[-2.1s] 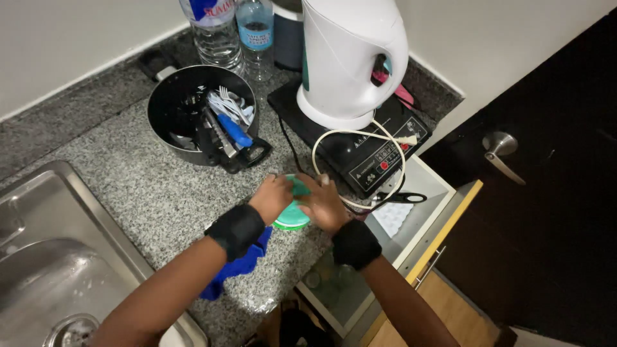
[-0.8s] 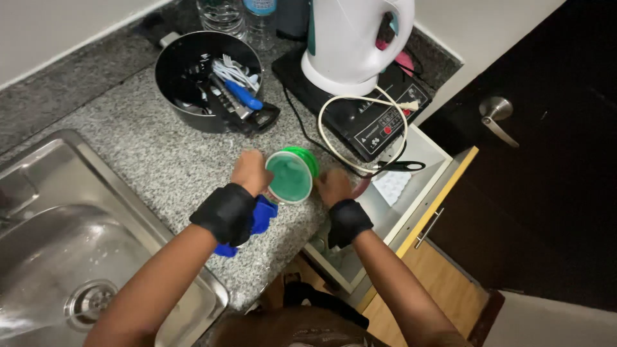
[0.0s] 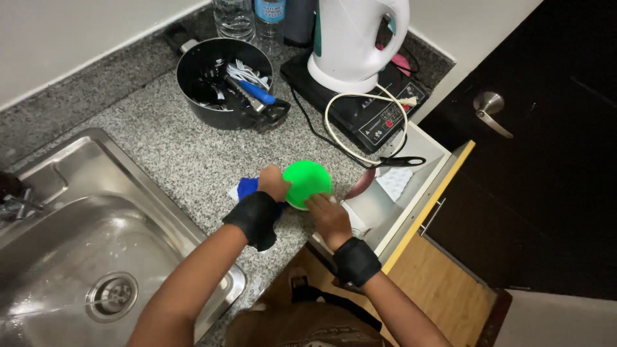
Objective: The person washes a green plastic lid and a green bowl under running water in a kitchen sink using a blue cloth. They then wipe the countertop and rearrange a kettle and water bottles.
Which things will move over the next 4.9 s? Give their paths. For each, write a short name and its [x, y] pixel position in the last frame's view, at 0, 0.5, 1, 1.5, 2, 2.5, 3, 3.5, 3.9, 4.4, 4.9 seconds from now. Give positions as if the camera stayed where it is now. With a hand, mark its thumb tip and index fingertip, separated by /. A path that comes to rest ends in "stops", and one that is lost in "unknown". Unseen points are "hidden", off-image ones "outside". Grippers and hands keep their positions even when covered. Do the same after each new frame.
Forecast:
green plastic lid: [307, 183] [307, 183] [301, 185] [299, 185] outside outside outside outside outside outside outside
round tub of green dish soap: [305, 192] [304, 191] [295, 185] [280, 202] hidden hidden outside outside outside outside outside
chrome faucet handle: [24, 203] [24, 203] [24, 203] [24, 203] [24, 203] [24, 203] [24, 203] [24, 203] [24, 203] [24, 203] [9, 200]
left hand: [291, 179]/[278, 177] [290, 184]/[279, 177] [289, 195]/[280, 182] [302, 175]/[296, 179] [153, 265]/[126, 245] outside outside outside outside outside outside
right hand: [317, 211]/[306, 199] [304, 219]/[303, 201] [309, 195]/[316, 172] [312, 191]/[319, 161] [206, 243]/[210, 210] [57, 335]/[68, 294] [82, 193]/[99, 178] [59, 154]/[72, 145] [49, 152]/[60, 148] [49, 159]/[58, 158] [7, 195]/[15, 184]

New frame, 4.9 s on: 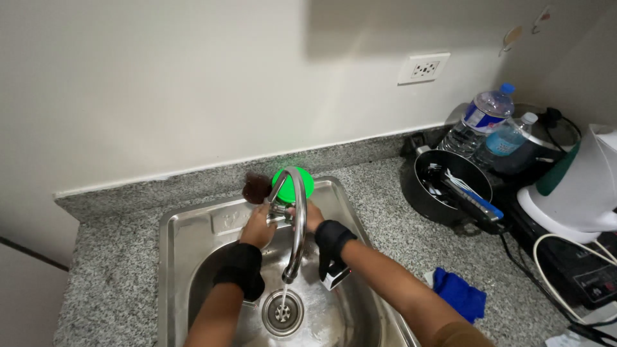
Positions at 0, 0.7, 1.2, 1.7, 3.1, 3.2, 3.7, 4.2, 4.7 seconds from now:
chrome faucet handle: [292, 215] [296, 214] hidden hidden [283, 223] [281, 224] [282, 227] [281, 227] [292, 214]

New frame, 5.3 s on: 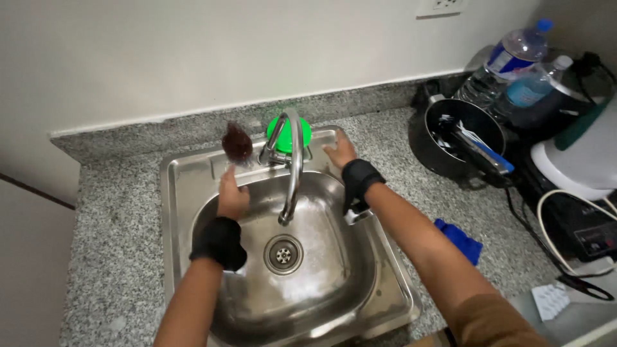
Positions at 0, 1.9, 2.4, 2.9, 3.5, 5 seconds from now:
blue cloth: [460, 242] [432, 261] [442, 285] [429, 266] stops
black pot with utensils: [458, 138] [458, 138] [458, 138] [458, 138] [458, 138] [460, 164]
right hand: [325, 146]/[340, 129] [478, 284]/[481, 271] [564, 343]/[559, 310] [582, 343]/[600, 314] [587, 321]/[596, 302] [472, 208]/[462, 195]

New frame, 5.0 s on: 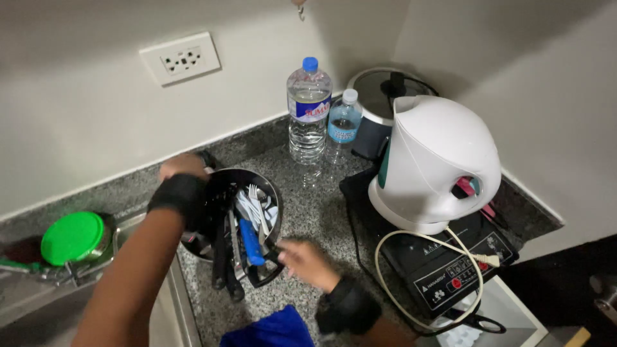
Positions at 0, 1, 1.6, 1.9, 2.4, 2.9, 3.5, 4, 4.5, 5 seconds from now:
black pot with utensils: [229, 218] [258, 193] stops
large water bottle with blue cap: [308, 112] [305, 115] [285, 122] [283, 120] [278, 112] [304, 104] stops
small water bottle with light blue label: [342, 128] [336, 136] [331, 134] [305, 131] [321, 103] stops
black induction cooker: [434, 249] [434, 249] [434, 249] [434, 249] [434, 249] [434, 249] [422, 210] [436, 216] [436, 209] [435, 203]
white electric kettle: [436, 166] [436, 166] [436, 166] [436, 166] [436, 166] [436, 166] [436, 166] [447, 140] [442, 130] [444, 130]
left hand: [202, 170]/[194, 168] [308, 78]/[291, 72] [286, 84]/[271, 79] [281, 87]/[264, 81] [279, 85]/[255, 67] [308, 101]/[281, 53] [366, 141]/[349, 105] [372, 167]/[363, 160] [364, 169]/[361, 167] [373, 177]/[366, 172]
right hand: [283, 253]/[280, 238] [332, 124]/[349, 106] [335, 114]/[350, 97] [310, 103]/[319, 88] [298, 110]/[330, 83] [371, 175]/[387, 152] [457, 254]/[470, 250] [451, 249]/[480, 244] [459, 244]/[491, 235] [466, 240]/[489, 230]

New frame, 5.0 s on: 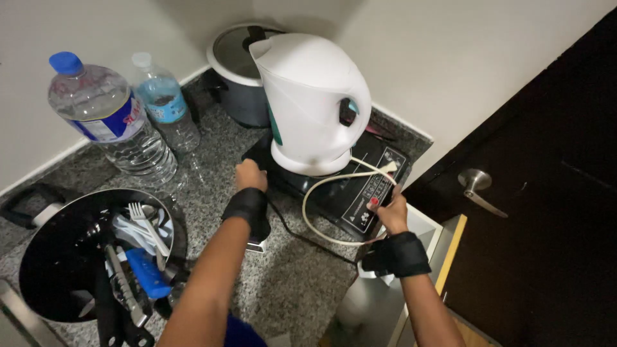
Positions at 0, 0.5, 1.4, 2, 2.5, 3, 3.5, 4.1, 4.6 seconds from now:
black induction cooker: [328, 183] [326, 176] [356, 168] stops
drawer with yellow wooden front: [405, 284] [405, 284] [405, 284] [405, 284] [405, 284] [427, 302] [406, 281] [380, 259] [377, 259]
left hand: [263, 174]/[253, 171] [258, 181]/[253, 174] [307, 262]/[310, 238] outside outside outside outside outside outside
right hand: [368, 205]/[384, 188] [369, 192]/[387, 175] outside/[449, 335] outside [517, 266]/[514, 247] [463, 281]/[460, 262] [435, 279]/[419, 266] [396, 248]/[388, 244] [408, 245]/[400, 237]

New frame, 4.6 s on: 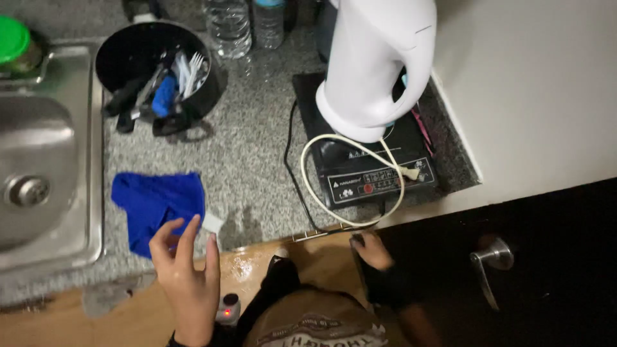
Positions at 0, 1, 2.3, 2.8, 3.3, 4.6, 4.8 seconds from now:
black induction cooker: [364, 149] [364, 149] [364, 149] [364, 149] [364, 149] [362, 137] [363, 133]
white kettle power cord: [353, 180] [356, 157] [338, 67] [307, 51] [310, 115] [333, 132] [333, 132]
left hand: [213, 239]/[197, 218] [323, 136]/[325, 110] [331, 111]/[325, 96] [310, 24]/[309, 5] [320, 59]/[330, 48] [329, 152]/[323, 124] [332, 155]/[330, 130]
right hand: [354, 245]/[355, 235] [392, 162]/[397, 144] outside outside [428, 68]/[423, 71] [443, 133]/[448, 120] [427, 182]/[430, 180]

